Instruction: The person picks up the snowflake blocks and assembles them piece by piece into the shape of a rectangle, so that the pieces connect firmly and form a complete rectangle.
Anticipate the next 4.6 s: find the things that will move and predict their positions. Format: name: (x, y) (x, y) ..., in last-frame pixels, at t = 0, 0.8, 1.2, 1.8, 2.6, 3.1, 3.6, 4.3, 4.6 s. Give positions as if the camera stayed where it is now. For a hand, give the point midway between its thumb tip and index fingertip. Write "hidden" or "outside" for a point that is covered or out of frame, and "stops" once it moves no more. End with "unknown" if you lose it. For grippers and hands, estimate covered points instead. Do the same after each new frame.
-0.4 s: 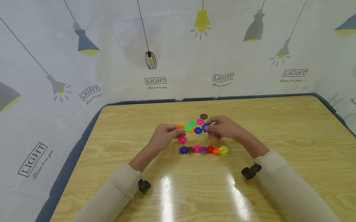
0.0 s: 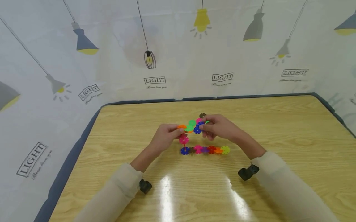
blue snowflake block: (201, 126) (197, 127) (196, 129) (195, 131) (196, 127) (196, 128) (197, 127) (195, 126) (193, 126)
right hand: (200, 127) (198, 128) (197, 131) (196, 133) (197, 129) (197, 130) (198, 129) (199, 124) (208, 114)

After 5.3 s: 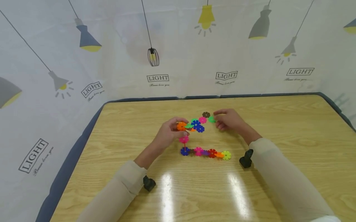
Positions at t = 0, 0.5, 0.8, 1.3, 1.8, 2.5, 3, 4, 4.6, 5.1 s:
green snowflake block: (212, 119) (212, 120) (215, 118) (211, 116) (206, 125) (201, 124) (199, 126) (197, 121) (199, 123) (199, 124)
right hand: (212, 115) (212, 121) (214, 119) (211, 117) (206, 125) (202, 126) (200, 125) (220, 113) (221, 123) (223, 123)

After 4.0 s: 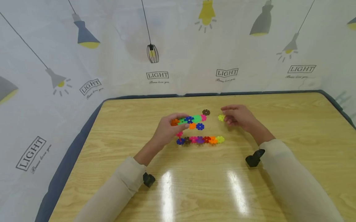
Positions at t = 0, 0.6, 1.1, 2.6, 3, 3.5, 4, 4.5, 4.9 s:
multicolored snowflake block assembly: (180, 134) (180, 134) (180, 135) (181, 135) (182, 134) (182, 134) (182, 136) (180, 137) (180, 145)
yellow snowflake block: (221, 118) (223, 118) (226, 120) (210, 122) (207, 122) (206, 122) (207, 120) (204, 121) (199, 122)
right hand: (220, 111) (221, 121) (223, 121) (209, 124) (207, 126) (206, 127) (207, 125) (204, 124) (199, 124)

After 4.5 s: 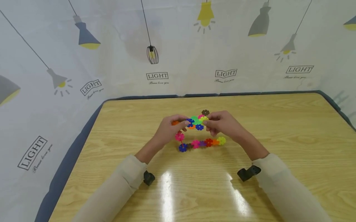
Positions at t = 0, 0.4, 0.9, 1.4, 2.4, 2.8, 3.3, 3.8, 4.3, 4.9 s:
multicolored snowflake block assembly: (180, 137) (179, 144) (178, 145) (178, 148) (178, 146) (178, 146) (178, 145) (179, 145) (177, 149) (176, 150)
blue snowflake block: (190, 123) (185, 125) (183, 126) (182, 128) (183, 125) (185, 126) (186, 126) (186, 125) (180, 127) (178, 132)
green snowflake block: (197, 122) (192, 125) (189, 125) (188, 126) (190, 124) (193, 125) (194, 126) (194, 125) (186, 126) hidden
yellow snowflake block: (204, 121) (198, 122) (195, 123) (194, 124) (196, 121) (198, 122) (200, 123) (200, 123) (191, 123) (187, 124)
blue snowflake block: (200, 127) (200, 127) (200, 127) (201, 128) (206, 120) (207, 119) (207, 121) (207, 121) (198, 120) (193, 120)
left hand: (189, 121) (190, 125) (188, 126) (188, 127) (190, 125) (192, 125) (194, 125) (194, 124) (187, 126) (183, 127)
right hand: (204, 124) (199, 124) (199, 122) (202, 127) (204, 118) (204, 118) (205, 119) (204, 118) (208, 110) (204, 110)

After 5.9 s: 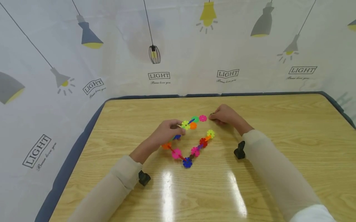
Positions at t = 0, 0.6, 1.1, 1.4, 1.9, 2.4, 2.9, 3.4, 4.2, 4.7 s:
multicolored snowflake block assembly: (176, 154) (177, 154) (177, 154) (177, 154) (177, 154) (179, 156) (179, 157) (177, 160) (182, 170) (195, 173)
blue snowflake block: (177, 137) (177, 134) (178, 134) (179, 135) (179, 134) (180, 136) (180, 136) (175, 140) (174, 150) (181, 155)
yellow snowflake block: (185, 125) (186, 123) (187, 123) (187, 123) (188, 123) (189, 125) (189, 126) (183, 129) (179, 138) (180, 141)
brown snowflake block: (212, 115) (212, 113) (201, 114) (199, 113) (199, 114) (198, 116) (197, 118) (190, 119) (183, 128) (180, 129)
pink snowflake block: (203, 118) (203, 118) (203, 118) (203, 118) (203, 118) (203, 118) (203, 118) (203, 118) (204, 119) (212, 118)
right hand: (212, 119) (211, 115) (202, 116) (199, 115) (200, 116) (199, 118) (200, 118) (204, 112) (203, 120) (210, 119)

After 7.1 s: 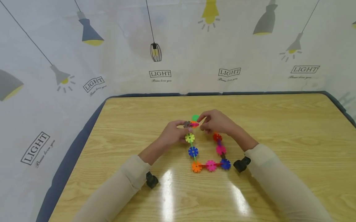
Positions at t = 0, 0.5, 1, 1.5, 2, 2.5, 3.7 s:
brown snowflake block: (187, 125) (183, 127) (183, 127) (183, 126) (182, 127) (182, 127) (182, 131)
pink snowflake block: (194, 125) (190, 127) (189, 127) (189, 126) (189, 126) (188, 126) (187, 130)
green snowflake block: (196, 118) (196, 118) (196, 118) (200, 116) (198, 124) (195, 125) (194, 129)
left hand: (191, 126) (187, 128) (186, 128) (186, 128) (186, 129) (186, 131) (185, 132)
right hand: (199, 124) (197, 115) (196, 118) (200, 117) (197, 122) (194, 123) (192, 126)

